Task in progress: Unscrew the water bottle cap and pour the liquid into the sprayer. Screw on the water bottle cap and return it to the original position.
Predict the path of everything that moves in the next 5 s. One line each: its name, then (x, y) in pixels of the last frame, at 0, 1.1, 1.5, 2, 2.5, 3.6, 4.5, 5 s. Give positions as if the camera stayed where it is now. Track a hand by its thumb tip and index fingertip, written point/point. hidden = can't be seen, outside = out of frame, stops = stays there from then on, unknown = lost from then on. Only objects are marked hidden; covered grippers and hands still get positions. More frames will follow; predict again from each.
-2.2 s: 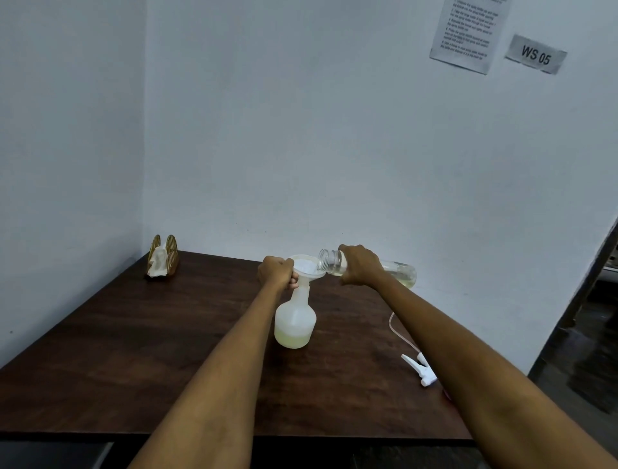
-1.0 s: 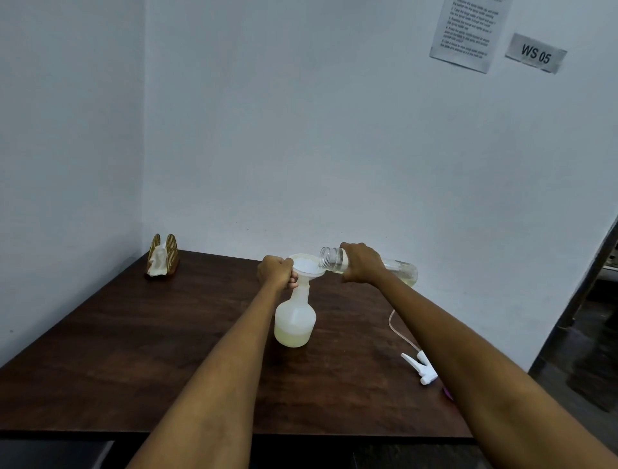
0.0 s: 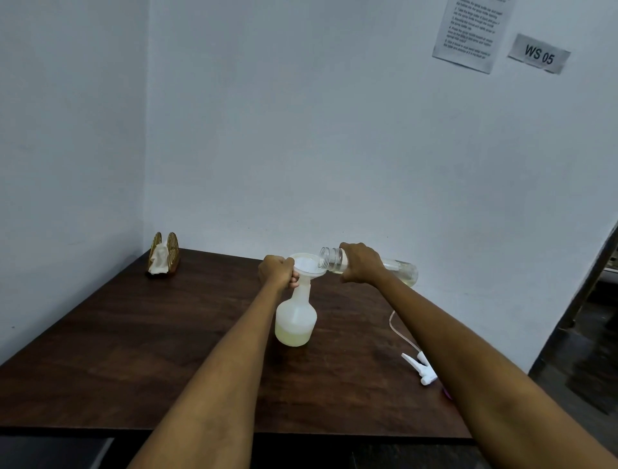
clear water bottle: (369, 266) (370, 265) (370, 266) (370, 265) (370, 265) (359, 297) (294, 330) (271, 322)
left hand: (287, 267)/(297, 274) (286, 267)/(296, 273) (286, 267)/(296, 274) (286, 268)/(296, 274) (287, 267)/(296, 273) (288, 258)/(296, 275) (284, 363)/(288, 336) (285, 337)/(271, 319)
right hand: (342, 276)/(344, 257) (344, 275)/(345, 256) (343, 275)/(345, 257) (344, 274)/(344, 256) (345, 274)/(345, 257) (346, 279)/(350, 273) (280, 312)/(286, 301) (271, 314)/(276, 297)

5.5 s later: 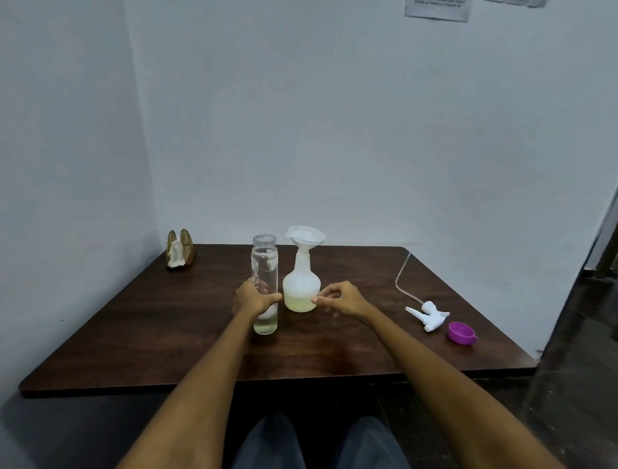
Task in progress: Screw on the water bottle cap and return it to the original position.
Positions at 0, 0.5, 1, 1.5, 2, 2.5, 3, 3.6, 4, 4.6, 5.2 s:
clear water bottle: (265, 284) (264, 282) (264, 282) (257, 280) (243, 275) (244, 270) (243, 271) (242, 270) (243, 271) (244, 269) (251, 245)
purple bottle cap: (462, 333) (462, 333) (424, 289) (385, 242) (238, 220) (236, 226) (238, 227) (238, 226) (236, 229) (240, 229) (251, 210)
left hand: (280, 294)/(266, 288) (280, 290)/(262, 285) (279, 291)/(262, 285) (273, 288)/(254, 284) (257, 283)/(241, 275) (255, 278)/(246, 269) (256, 278)/(244, 270) (255, 278)/(244, 271) (255, 279)/(242, 271) (257, 279)/(246, 274) (232, 297)/(228, 281)
right hand: (310, 299)/(317, 300) (390, 296)/(399, 283) (441, 329)/(457, 320) (370, 249)/(383, 235) (228, 225)/(241, 212) (236, 230)/(231, 225) (224, 224)/(226, 222) (220, 201)/(248, 222) (233, 236)/(224, 226) (234, 238)/(232, 225) (248, 225)/(246, 209)

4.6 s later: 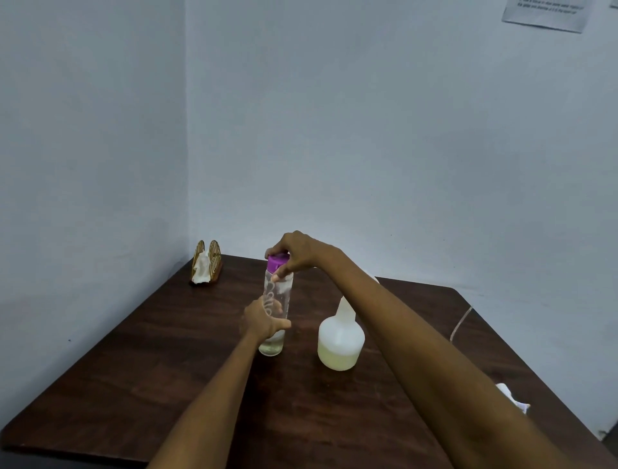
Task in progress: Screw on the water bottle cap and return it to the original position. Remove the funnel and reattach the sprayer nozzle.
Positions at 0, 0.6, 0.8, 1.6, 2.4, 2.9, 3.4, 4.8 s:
clear water bottle: (275, 308) (286, 278) (291, 263) (283, 247) stops
purple bottle cap: (278, 264) (292, 239) (293, 235) (285, 220) (290, 217) stops
white plastic funnel: (350, 282) (350, 282) (350, 282) (350, 282) (350, 282) (349, 283) (350, 280) (362, 259)
left hand: (290, 323)/(277, 313) (257, 338)/(254, 315) (249, 322)/(241, 304) (248, 291)/(248, 283) (283, 316)/(278, 306) (338, 321)/(326, 293) (358, 317)/(346, 305) (356, 315)/(344, 303)
right hand: (271, 276)/(269, 256) (287, 256)/(286, 236) (298, 244)/(290, 235) (284, 228)/(278, 215) (319, 241)/(330, 246) (357, 278)/(348, 273) (371, 284)/(376, 278) (389, 264)/(386, 262)

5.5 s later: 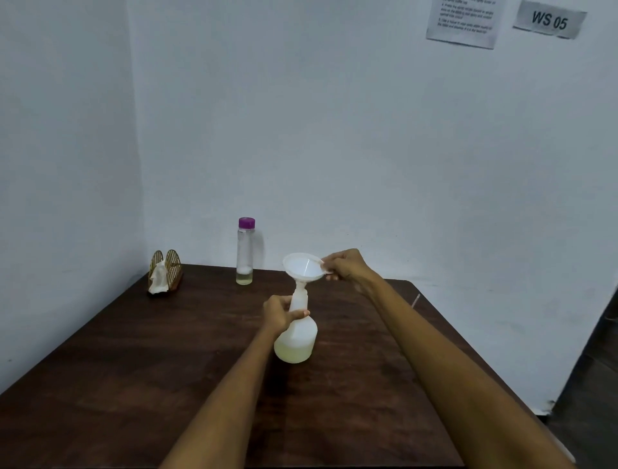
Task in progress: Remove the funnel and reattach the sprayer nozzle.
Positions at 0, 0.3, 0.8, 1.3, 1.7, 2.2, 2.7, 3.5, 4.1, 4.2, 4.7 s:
white plastic funnel: (303, 269) (301, 272) (308, 262) (317, 254) (319, 268) (300, 286) (273, 270) (275, 278) stops
white sprayer nozzle with tube: (426, 367) (426, 367) (426, 367) (426, 367) (426, 367) (426, 367) (426, 367) (426, 367) (440, 384) (437, 380) (420, 344)
left hand: (307, 310)/(299, 301) (307, 310)/(298, 299) (308, 310)/(299, 300) (306, 308)/(296, 299) (302, 318)/(293, 308) (253, 307)/(243, 300) (250, 301)/(243, 291) (250, 337)/(252, 326) (305, 318)/(287, 308) (305, 318)/(290, 311) (303, 317)/(287, 315)
right hand: (328, 273)/(323, 271) (326, 273)/(323, 273) (332, 270)/(328, 270) (339, 246)/(338, 247) (339, 262)/(339, 262) (313, 288)/(308, 287) (282, 279)/(279, 279) (341, 317)/(343, 318) (430, 376)/(456, 366) (428, 372)/(455, 363) (409, 343)/(418, 341)

